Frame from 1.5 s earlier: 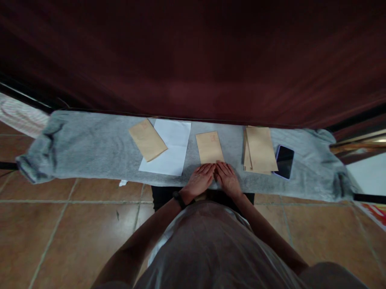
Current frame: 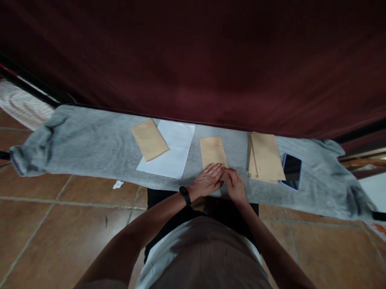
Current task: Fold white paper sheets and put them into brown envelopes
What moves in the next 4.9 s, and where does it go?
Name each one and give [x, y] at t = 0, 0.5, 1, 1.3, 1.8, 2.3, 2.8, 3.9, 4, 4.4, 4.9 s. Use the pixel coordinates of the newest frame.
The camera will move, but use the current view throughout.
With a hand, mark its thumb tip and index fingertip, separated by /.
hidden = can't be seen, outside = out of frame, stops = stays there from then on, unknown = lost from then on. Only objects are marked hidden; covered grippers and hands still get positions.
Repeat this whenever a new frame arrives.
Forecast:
left hand: [222, 183]/[225, 170] [220, 186]/[226, 177] [211, 184]/[218, 179] [212, 183]/[216, 178] [213, 183]/[217, 178] [214, 183]/[217, 178] [219, 168]/[223, 158] [214, 176]/[216, 164] [212, 180]/[214, 168] [208, 179]/[213, 171] [208, 180]/[213, 171]
right hand: [229, 177]/[223, 171] [225, 158]/[225, 157] [226, 161]/[224, 158] [211, 163]/[206, 155] [209, 152]/[207, 142] [214, 174]/[210, 163] [217, 185]/[214, 174] [218, 185]/[214, 173] [218, 183]/[215, 173] [219, 181]/[215, 173] [215, 195]/[212, 181]

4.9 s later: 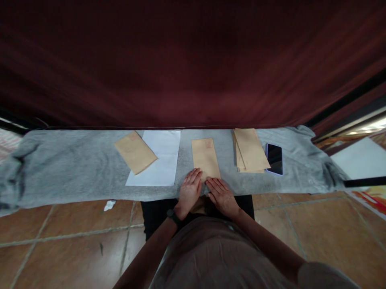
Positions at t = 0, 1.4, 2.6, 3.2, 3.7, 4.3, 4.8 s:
left hand: [200, 182]/[204, 173] [207, 199]/[204, 182] [206, 189]/[205, 179] [211, 181]/[209, 167] [214, 160]/[210, 148] [216, 155]/[211, 144] [216, 159]/[213, 148]
right hand: [209, 195]/[204, 183] [214, 192]/[211, 181] stops

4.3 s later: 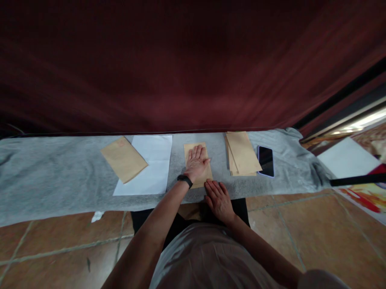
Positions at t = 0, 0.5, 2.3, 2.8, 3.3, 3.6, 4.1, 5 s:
left hand: [209, 160]/[204, 148] [209, 163]/[206, 152] [195, 189]/[192, 176] [195, 184]/[192, 174] [203, 182]/[197, 175] [194, 186]/[190, 173] [187, 182]/[183, 171] [204, 161]/[201, 151]
right hand: [208, 196]/[205, 184] [208, 197]/[204, 184] [208, 196]/[203, 185] [206, 191]/[203, 181] [209, 181]/[209, 182] [207, 188]/[203, 190] [204, 196]/[200, 184] [203, 194]/[200, 183]

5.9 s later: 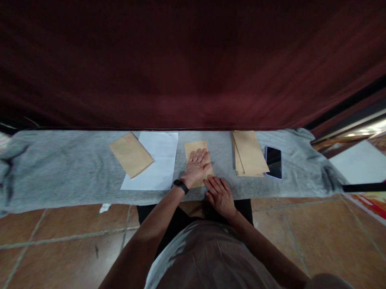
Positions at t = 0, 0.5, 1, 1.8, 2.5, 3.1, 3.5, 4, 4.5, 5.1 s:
left hand: [210, 164]/[208, 154] [209, 172]/[209, 159] [207, 175]/[209, 163] [206, 206]/[207, 182] [205, 207]/[209, 186] [205, 206]/[208, 187] [205, 206]/[209, 186] [205, 206]/[209, 186] [202, 204]/[203, 186] [197, 193]/[198, 181]
right hand: [208, 193]/[205, 181] [208, 194]/[205, 182] [209, 193]/[206, 182] [211, 193]/[207, 182] [205, 176]/[200, 168] [197, 170]/[194, 161] [192, 163]/[189, 156] [198, 170]/[194, 160] [210, 192]/[207, 178] [215, 191]/[212, 180]

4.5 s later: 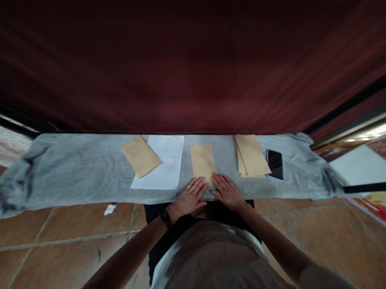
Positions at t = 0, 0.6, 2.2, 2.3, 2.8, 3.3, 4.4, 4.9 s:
brown envelope: [203, 165] [204, 164] [251, 153] [250, 154] stops
white paper sheet: [162, 161] [162, 161] [162, 161] [162, 161] [161, 162] [174, 170] [198, 169] [198, 169]
left hand: [207, 203]/[208, 186] [202, 192]/[203, 181] [201, 193]/[203, 182] [201, 193]/[203, 182] [177, 189]/[174, 180] [190, 191]/[194, 186] [198, 177]/[197, 166] [181, 168]/[176, 161]
right hand: [214, 192]/[211, 179] [219, 191]/[216, 180] [266, 171]/[267, 165] [266, 171]/[268, 165] [223, 180]/[218, 174] [211, 177]/[208, 173] [203, 174]/[200, 166] [216, 164]/[215, 156]

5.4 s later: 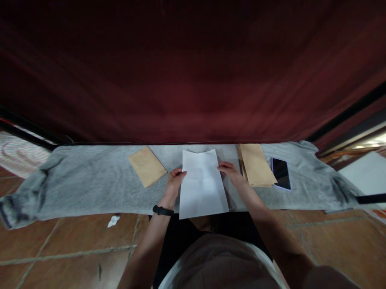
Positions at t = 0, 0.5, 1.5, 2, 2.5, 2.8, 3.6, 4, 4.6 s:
white paper sheet: [202, 181] [205, 141] [202, 183] stops
left hand: [187, 171]/[185, 172] [178, 149]/[173, 148] [211, 189]/[214, 179] [205, 171]/[202, 161] [195, 170]/[191, 160] [205, 173]/[206, 163] [190, 169]/[187, 160] [202, 173]/[201, 163] [202, 174]/[200, 164]
right hand: [217, 166]/[217, 166] [229, 143]/[229, 140] [226, 200]/[214, 191] [226, 201]/[214, 191] [224, 178]/[216, 170] [202, 168]/[200, 160] [207, 165]/[209, 157] stops

